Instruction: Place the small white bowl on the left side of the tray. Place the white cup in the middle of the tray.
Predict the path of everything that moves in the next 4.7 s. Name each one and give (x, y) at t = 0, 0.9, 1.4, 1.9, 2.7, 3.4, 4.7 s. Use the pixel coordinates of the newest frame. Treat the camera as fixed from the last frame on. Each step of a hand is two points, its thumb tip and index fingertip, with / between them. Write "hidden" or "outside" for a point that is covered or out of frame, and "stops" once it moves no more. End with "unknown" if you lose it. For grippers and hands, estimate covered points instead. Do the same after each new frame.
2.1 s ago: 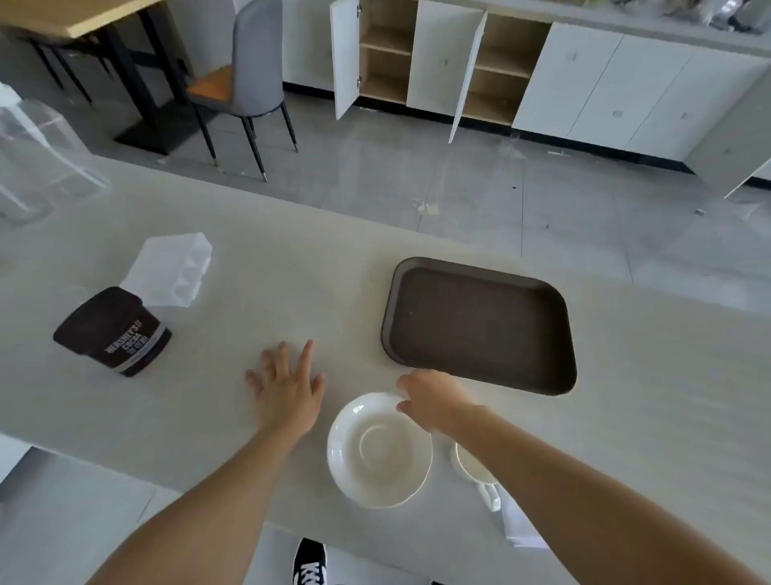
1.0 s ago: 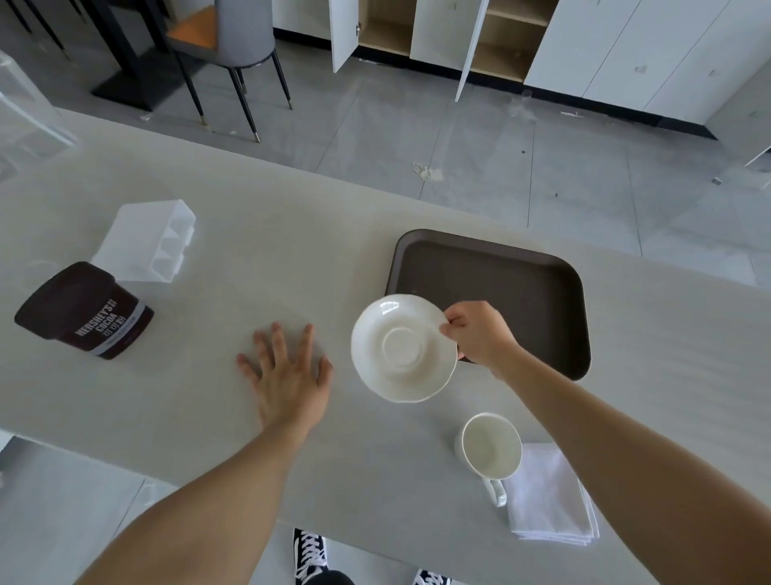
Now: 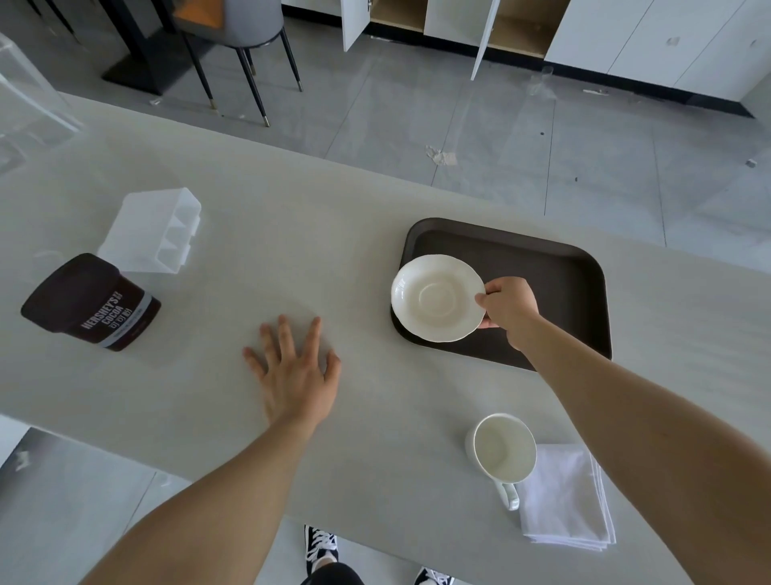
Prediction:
white cup: (502, 449) (502, 449) (503, 445) (505, 425) (527, 308) (517, 299) (517, 299)
folded white napkin: (566, 496) (566, 496) (566, 496) (566, 496) (566, 496) (566, 496) (583, 510)
right hand: (483, 300)/(476, 300) (553, 443)/(553, 458) (502, 488)/(519, 491) (540, 456)/(542, 466) (563, 319)/(555, 320) (553, 307)/(545, 307) (560, 478)/(563, 429)

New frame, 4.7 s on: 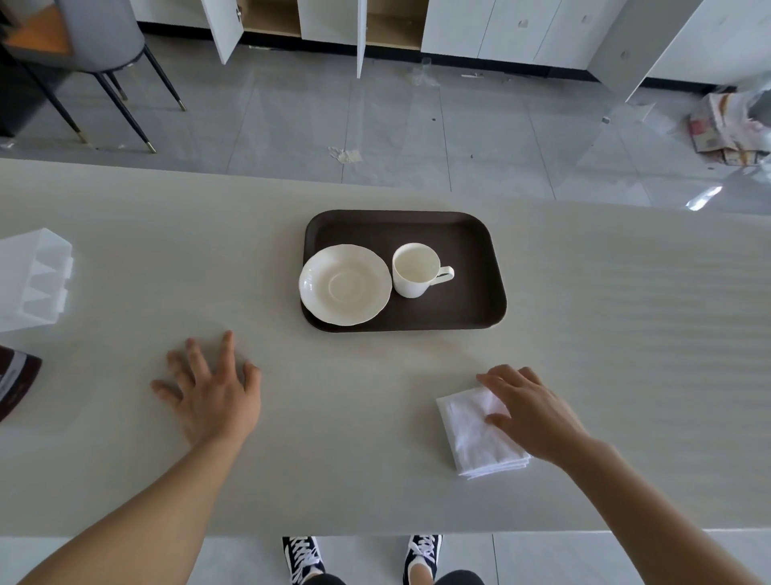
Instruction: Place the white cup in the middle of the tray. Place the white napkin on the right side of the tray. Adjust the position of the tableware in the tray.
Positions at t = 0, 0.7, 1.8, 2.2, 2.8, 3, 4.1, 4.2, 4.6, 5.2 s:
small white bowl: (345, 285) (345, 285) (345, 285) (345, 285) (345, 285) (345, 285) (347, 286) (347, 285) (347, 286) (349, 258)
folded white napkin: (481, 431) (492, 365) (477, 288) (470, 291) (470, 292) (461, 302) stops
right hand: (482, 416)/(478, 374) (508, 356)/(519, 350) (483, 295)/(513, 280) (493, 306)/(508, 283) (504, 307)/(496, 293) (508, 288)/(496, 273) (364, 246)/(369, 244) (363, 245)/(366, 245) (360, 244)/(358, 248) (381, 223)/(375, 230)

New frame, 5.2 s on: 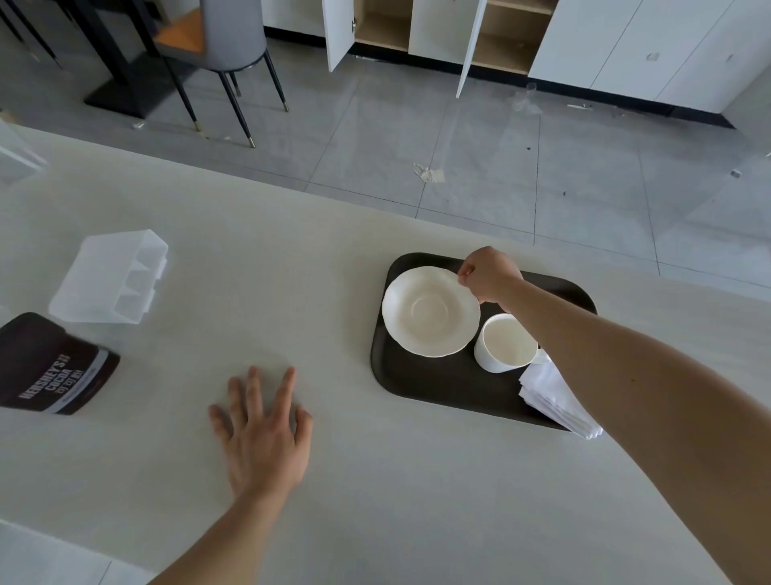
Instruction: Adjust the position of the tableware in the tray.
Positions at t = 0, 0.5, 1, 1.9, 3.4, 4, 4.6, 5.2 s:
small white bowl: (430, 311) (433, 296) (429, 290) stops
white cup: (506, 344) (506, 344) (506, 344) (506, 344) (506, 342) (515, 307) (509, 295) (508, 292)
right hand: (471, 277)/(463, 283) (482, 278)/(472, 281) (481, 281)/(471, 281) (480, 284)/(472, 283) (544, 355)/(537, 355) (536, 330)/(534, 344) (509, 316)/(514, 331) (508, 314)/(513, 327)

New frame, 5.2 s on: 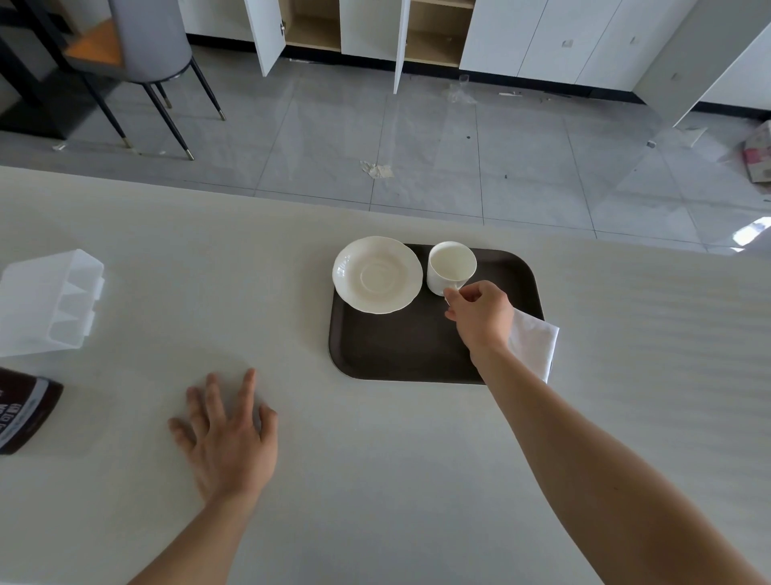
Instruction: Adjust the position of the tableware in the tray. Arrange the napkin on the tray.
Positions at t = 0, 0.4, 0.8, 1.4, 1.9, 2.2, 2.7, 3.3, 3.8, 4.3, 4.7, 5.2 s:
folded white napkin: (531, 344) (531, 344) (531, 344) (556, 359) (583, 358) (591, 348) (586, 337) (578, 322) (579, 312) (579, 284) (577, 268) (563, 261)
left hand: (262, 413)/(247, 379) (262, 413)/(247, 379) (262, 412)/(247, 379) (294, 407)/(278, 376) (484, 360)/(470, 332) (490, 366)/(483, 350) (492, 365)/(484, 346) (486, 366)/(489, 347) (488, 357)/(485, 350) (477, 340)/(484, 347) (478, 325)/(481, 334) (473, 328)/(480, 323)
right hand: (452, 288)/(458, 299) (451, 289)/(458, 301) (451, 289)/(459, 300) (549, 335)/(543, 334) (557, 352)/(556, 351) (550, 343)/(548, 334) (556, 335)/(543, 318) (536, 353)/(536, 335) (532, 361)/(535, 346) (532, 340)/(536, 326) (530, 331)/(531, 312) (527, 323)/(527, 308)

